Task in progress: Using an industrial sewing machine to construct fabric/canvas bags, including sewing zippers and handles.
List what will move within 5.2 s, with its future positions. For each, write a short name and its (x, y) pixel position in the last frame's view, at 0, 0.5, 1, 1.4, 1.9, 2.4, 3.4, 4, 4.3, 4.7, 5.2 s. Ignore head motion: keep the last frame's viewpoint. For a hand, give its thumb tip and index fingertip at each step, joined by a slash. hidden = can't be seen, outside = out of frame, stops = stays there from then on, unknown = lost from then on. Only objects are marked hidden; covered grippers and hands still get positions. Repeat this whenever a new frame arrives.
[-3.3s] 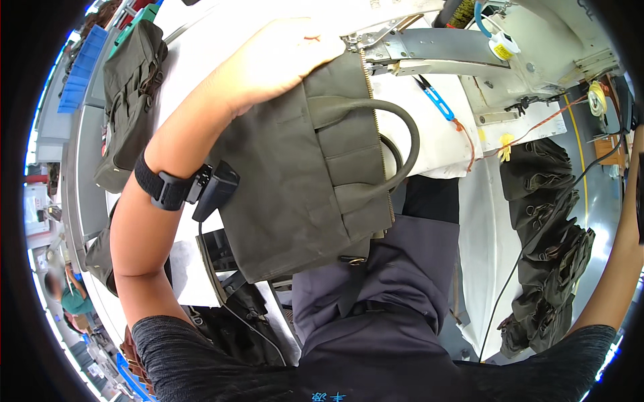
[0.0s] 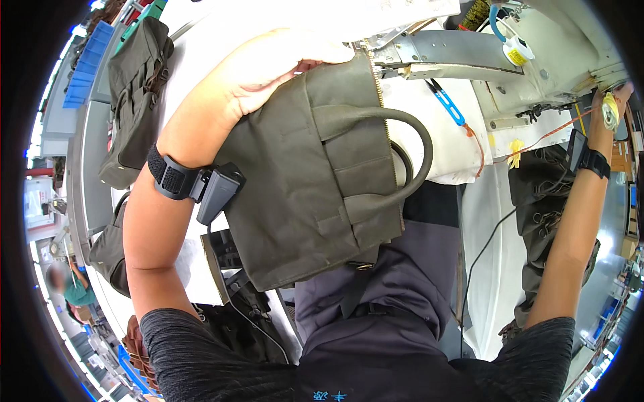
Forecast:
olive green canvas bag with zipper and handles: (314, 169) (312, 172) (307, 174) (315, 184) (316, 179) (319, 172) (308, 154) (319, 157) (320, 148) (307, 165) (309, 168)
left hand: (337, 51)/(351, 51) (317, 46)/(325, 38) (313, 58)/(312, 50) (316, 68)/(305, 45) (333, 78)/(323, 57) (330, 74)/(329, 62) (316, 41)/(321, 26) (292, 89)/(295, 48) (357, 242)/(372, 220) (360, 203)/(373, 205) (359, 199)/(367, 205)

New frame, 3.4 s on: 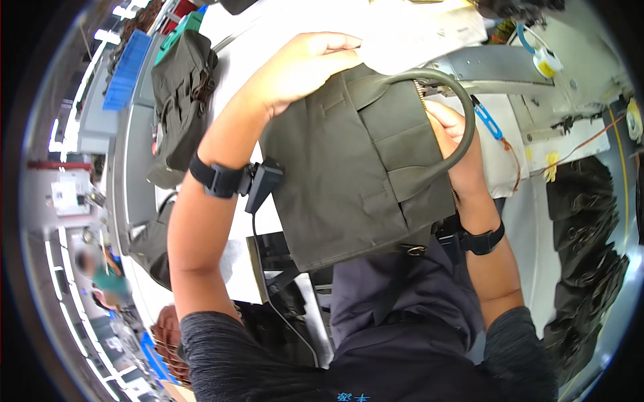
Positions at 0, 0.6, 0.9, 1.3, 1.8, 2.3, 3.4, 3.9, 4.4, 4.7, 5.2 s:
olive green canvas bag with zipper and handles: (354, 166) (364, 169) (365, 161) (353, 177) (355, 179) (351, 175) (363, 187) (372, 156) (359, 132) (354, 119) (348, 107)
left hand: (358, 59)/(361, 43) (339, 106)/(340, 68) (396, 249)/(411, 229) (401, 213)/(412, 215) (400, 209)/(407, 215) (401, 209)/(410, 217) (363, 139)/(350, 121) (413, 193)/(414, 149) (417, 191)/(413, 133) (412, 161)/(405, 105) (405, 132)/(399, 87)
right hand: (421, 113)/(406, 108) (447, 150)/(434, 151) (438, 187)/(440, 196) (428, 184)/(421, 211) (422, 198)/(413, 221) (426, 198)/(413, 219) (418, 187)/(413, 203) (433, 198)/(418, 224) (433, 200)/(419, 228) (430, 173)/(419, 202) (421, 147)/(418, 179)

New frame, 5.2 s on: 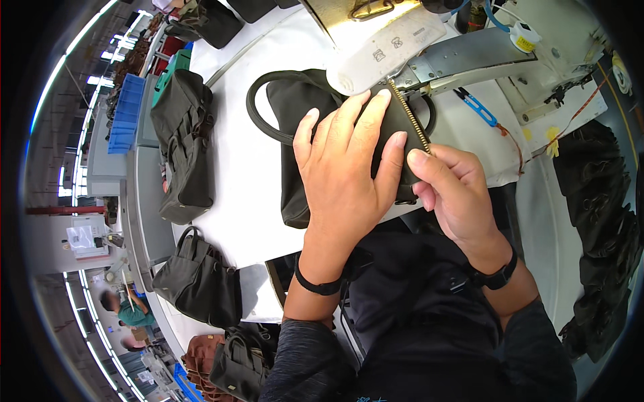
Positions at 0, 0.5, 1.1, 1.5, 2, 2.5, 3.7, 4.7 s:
olive green canvas bag with zipper and handles: (337, 126) (325, 104) (327, 115) (323, 112) (310, 103) (307, 100) (305, 99) (360, 177)
left hand: (398, 139)/(383, 97) (374, 103)/(367, 92) (393, 142)/(378, 113) (385, 124)/(388, 111) (380, 108)/(383, 104) (370, 91)/(372, 90) (369, 92)/(373, 81) (351, 163)/(333, 137)
right hand: (413, 152)/(417, 183) (397, 114)/(396, 141) (399, 93)/(395, 120) (401, 102)/(395, 125) (399, 94)/(393, 111) (409, 85)/(402, 98) (399, 63)/(401, 78) (403, 60)/(407, 84)

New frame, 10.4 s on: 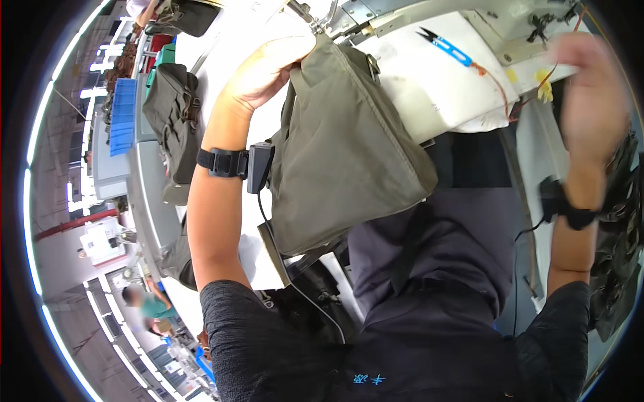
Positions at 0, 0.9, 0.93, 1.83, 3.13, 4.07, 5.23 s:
olive green canvas bag with zipper and handles: (342, 151) (341, 144) (341, 144) (350, 127) (354, 121) (296, 106) (268, 93)
left hand: (296, 48)/(307, 44) (323, 64)/(320, 51) (325, 63)/(321, 49) (331, 46)/outside (324, 44)/outside (315, 174)/(301, 150) (355, 91)/(324, 40)
right hand: (527, 40)/(490, 22) (352, 62)/(333, 57) (351, 60)/(332, 56) (360, 27)/(352, 21) (348, 19)/(373, 15) (346, 59)/(352, 64) (325, 19)/(352, 67)

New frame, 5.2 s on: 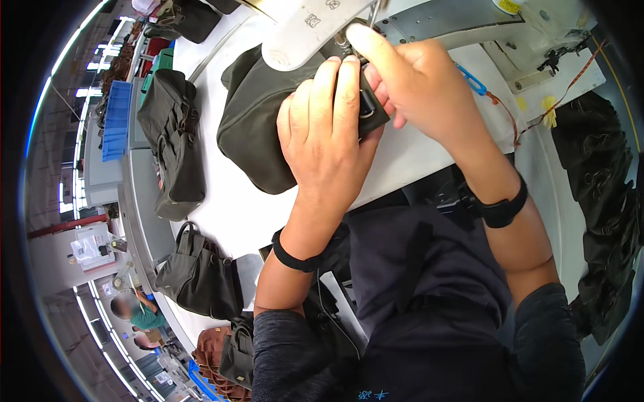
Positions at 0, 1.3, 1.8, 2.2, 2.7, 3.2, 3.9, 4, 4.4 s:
olive green canvas bag with zipper and handles: (285, 116) (278, 110) (288, 103) (279, 103) (281, 111) (294, 108) (299, 81) (297, 80) (290, 78)
left hand: (372, 117)/(350, 62) (362, 87)/(348, 66) (359, 89)/(348, 80) (353, 87)/(337, 86) (349, 84)/(338, 87) (349, 75)/(340, 76) (328, 52)/(328, 55) (326, 64)/(325, 58) (343, 121)/(353, 82)
right hand: (356, 39)/(376, 93) (388, 87)/(371, 78) (372, 104)/(371, 104) (362, 113)/(354, 104) (369, 110)/(361, 113) (374, 94)/(368, 90) (364, 72)/(366, 69) (365, 79)/(361, 72) (375, 92)/(375, 107)

